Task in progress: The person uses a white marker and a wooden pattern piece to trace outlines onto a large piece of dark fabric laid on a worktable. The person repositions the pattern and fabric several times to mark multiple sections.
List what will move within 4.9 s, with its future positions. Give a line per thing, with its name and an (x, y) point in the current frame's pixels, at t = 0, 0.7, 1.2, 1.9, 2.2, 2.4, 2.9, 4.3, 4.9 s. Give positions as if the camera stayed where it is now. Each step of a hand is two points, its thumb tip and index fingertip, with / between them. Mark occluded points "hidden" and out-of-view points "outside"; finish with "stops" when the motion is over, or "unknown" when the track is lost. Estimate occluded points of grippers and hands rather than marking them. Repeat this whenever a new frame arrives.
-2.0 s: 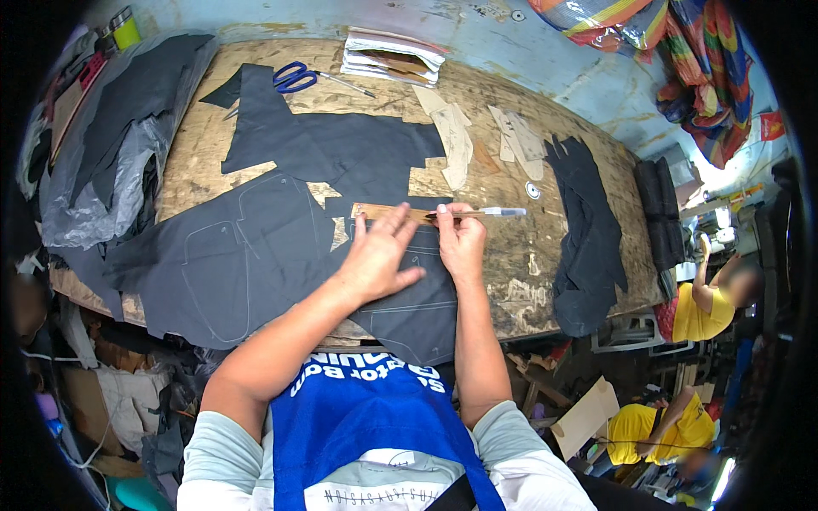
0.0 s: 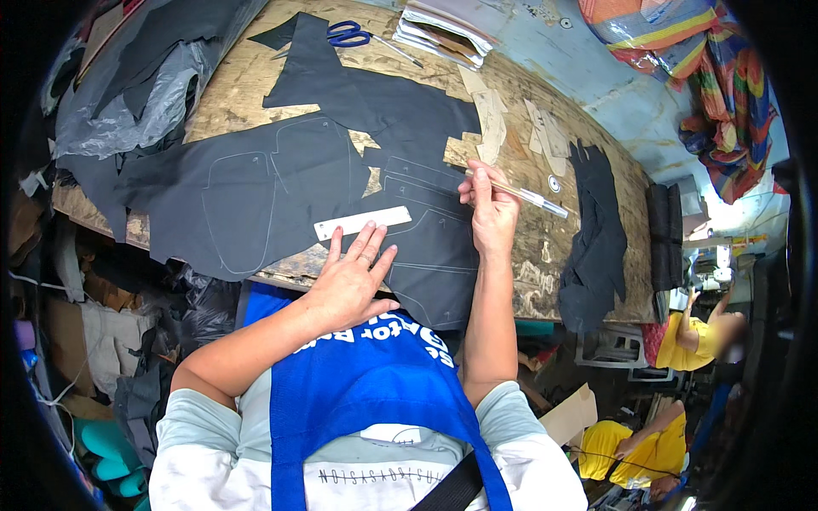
white marker pen: (518, 193) (365, 203) (407, 186) (463, 193) (393, 217) (376, 220) (484, 201) (456, 193) (451, 200)
small rectangular pattern strip: (363, 222) (389, 214) (350, 220) (396, 211) (363, 218) (362, 218) (402, 211) (344, 256) (343, 256)
left hand: (395, 305)/(391, 246) (395, 304)/(395, 259) (390, 302)/(393, 244) (401, 236)/(388, 216) (412, 167)/(391, 188) (409, 170)/(389, 185) (413, 218)/(390, 206) (373, 329)/(362, 277) (361, 312)/(359, 269)
right hand: (472, 170)/(467, 159) (325, 224)/(330, 222) (369, 198)/(375, 199) (420, 204)/(423, 211) (345, 228)/(347, 229) (336, 228)/(340, 228) (442, 193)/(443, 196) (416, 184)/(413, 188) (417, 187)/(416, 189)

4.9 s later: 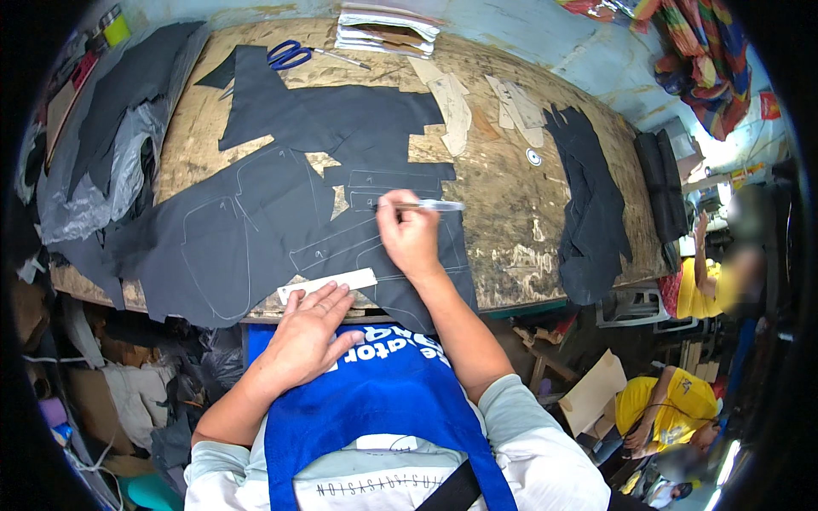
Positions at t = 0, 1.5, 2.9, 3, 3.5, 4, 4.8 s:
white marker pen: (424, 206) (643, 204) (457, 151) (466, 162) (398, 150) (513, 38) (625, 91)
small rectangular pattern strip: (327, 285) (284, 240) hidden hidden hidden hidden hidden
curved wooden pattern piece: (454, 112) (454, 112) (451, 99) (461, 102) (377, 113) (442, 1) (546, 5)
dark fabric with strip outlines: (373, 245) (609, 200) (588, 194) stops
large dark fabric with two rounded outlines: (220, 239) (220, 239) (306, 236) stops
narrow angled dark fabric scrap: (256, 105) (256, 105) (256, 105) (256, 105) (255, 105) (286, 190) (332, 123)
wide pointed dark fabric scrap: (364, 125) (364, 125) (364, 125) (364, 125) (339, 120) (400, 55) (483, 72)
left hand: (355, 336)/(345, 294) (274, 263)/(265, 235) (389, 304)/(381, 289) (380, 268)/(367, 244) (244, 111)/(231, 98) (329, 285)/(298, 219) (359, 192)/(339, 172)
right hand: (386, 200)/(387, 202) (644, 197)/(651, 201) (462, 139)/(469, 131) (475, 140)/(481, 131) (380, 156)/(411, 137) (433, 59)/(452, 39) (529, 74)/(546, 49)

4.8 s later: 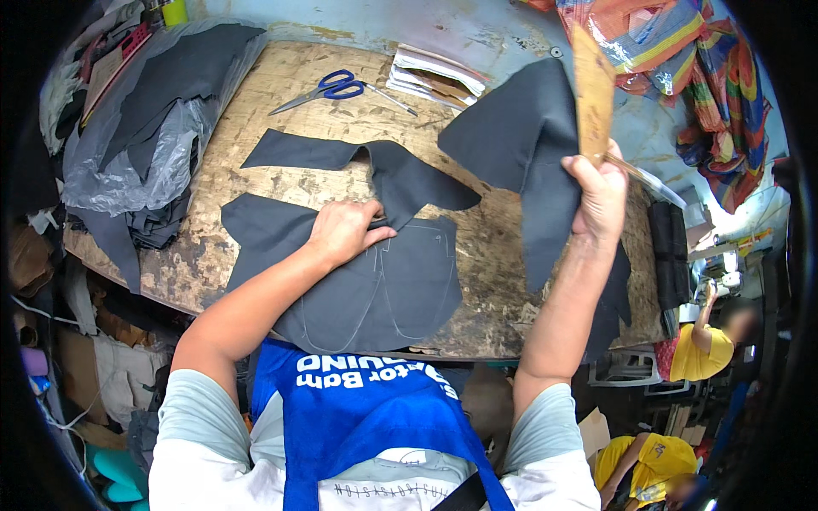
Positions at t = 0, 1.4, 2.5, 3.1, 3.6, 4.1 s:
white marker pen: (645, 179) (357, 280) (368, 314) (412, 283) (373, 280) (309, 227)
curved wooden pattern piece: (592, 92) (307, 239) (298, 261) (302, 252) (303, 252) (296, 238)
large dark fabric with two rounded outlines: (351, 281) (350, 251) stops
narrow angled dark fabric scrap: (377, 164) (341, 147) stops
wide pointed dark fabric scrap: (527, 147) (436, 187) stops
left hand: (390, 233)/(374, 210) (248, 207)/(253, 195) (295, 279)/(269, 237) (295, 271)/(271, 229) (301, 285)/(273, 230) (310, 291)/(276, 229)
right hand: (565, 155)/(583, 131) (327, 266)/(325, 237) (351, 308)/(363, 288) (370, 285)/(367, 281) (343, 304)/(347, 302) (286, 256)/(292, 253)

